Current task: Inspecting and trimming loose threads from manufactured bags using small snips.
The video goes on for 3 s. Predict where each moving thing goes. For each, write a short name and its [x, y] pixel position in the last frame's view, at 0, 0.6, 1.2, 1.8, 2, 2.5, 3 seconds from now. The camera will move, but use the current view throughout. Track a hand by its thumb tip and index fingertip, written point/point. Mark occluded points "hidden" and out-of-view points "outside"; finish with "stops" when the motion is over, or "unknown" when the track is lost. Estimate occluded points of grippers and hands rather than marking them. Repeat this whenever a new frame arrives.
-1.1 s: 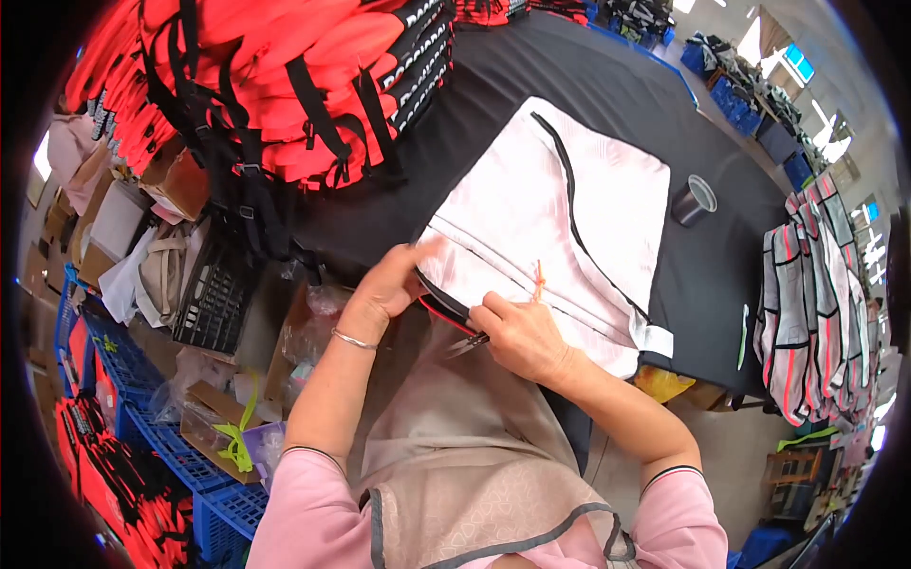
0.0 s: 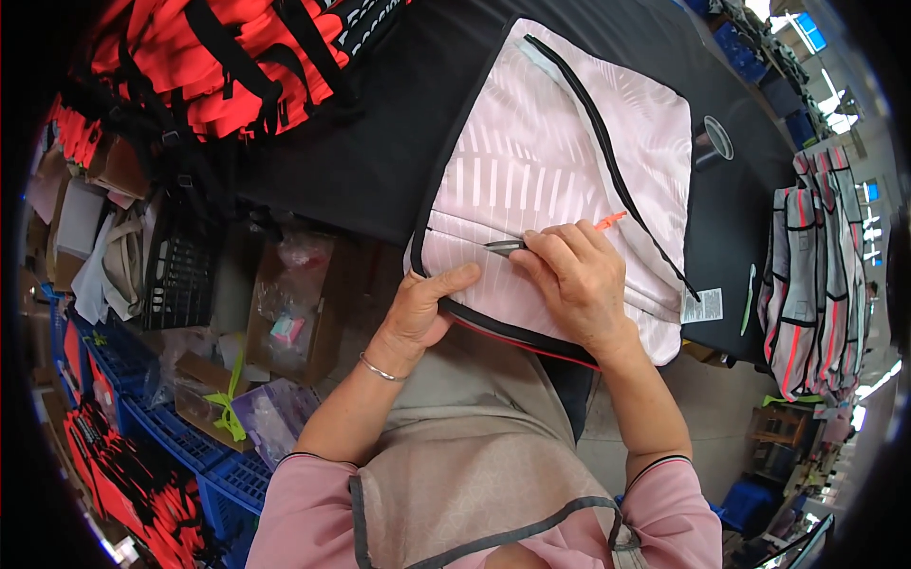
small metal thread snips: [512, 246] [518, 249] [554, 201] [568, 277] [565, 274] [563, 275] [573, 240]
left hand: [473, 271]/[475, 230] [476, 271]/[473, 228] [494, 295]/[472, 261] [512, 277]/[533, 262] [513, 277]/[536, 261] [512, 277]/[531, 261] [495, 280]/[514, 263]
right hand: [521, 257]/[533, 241] [529, 258]/[542, 245] [563, 208]/[552, 213] [570, 287]/[591, 276] [566, 286]/[587, 273] [570, 285]/[587, 277] [558, 250]/[583, 227]

